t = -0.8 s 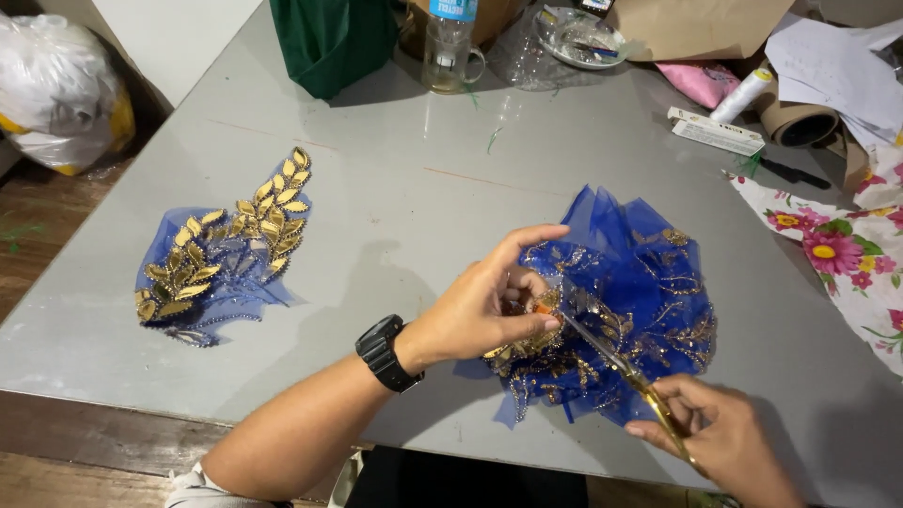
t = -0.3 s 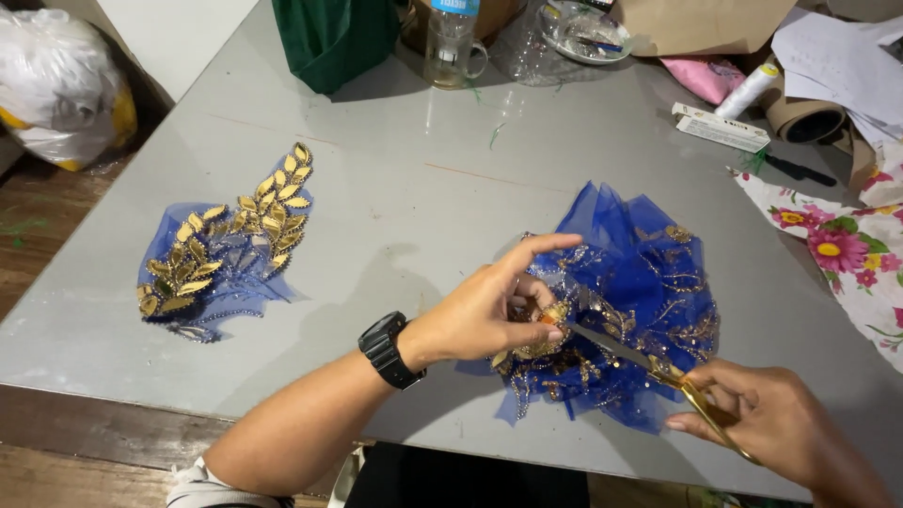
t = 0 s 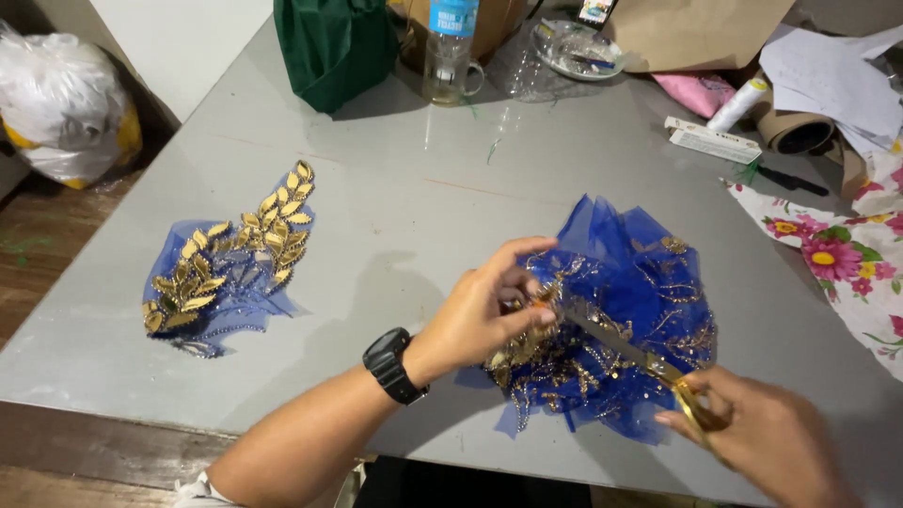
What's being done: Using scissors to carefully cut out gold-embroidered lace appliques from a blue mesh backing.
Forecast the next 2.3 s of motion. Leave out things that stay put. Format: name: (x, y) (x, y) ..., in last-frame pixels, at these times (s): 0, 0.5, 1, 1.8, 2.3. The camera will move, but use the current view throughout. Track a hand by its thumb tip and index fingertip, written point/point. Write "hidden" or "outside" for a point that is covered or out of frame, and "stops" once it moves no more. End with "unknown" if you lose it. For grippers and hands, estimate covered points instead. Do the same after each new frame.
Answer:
gold-handled scissors: (652, 365) (577, 387) (580, 360) stops
left hand: (551, 318)/(554, 243) (536, 284)/(536, 275) (537, 280)/(542, 283) (544, 291)/(544, 290) (546, 296)/(544, 295)
right hand: (662, 427)/(681, 399) (555, 439)/(572, 420) (554, 406)/(578, 395) (549, 392)/(577, 382) (550, 398)/(578, 384)

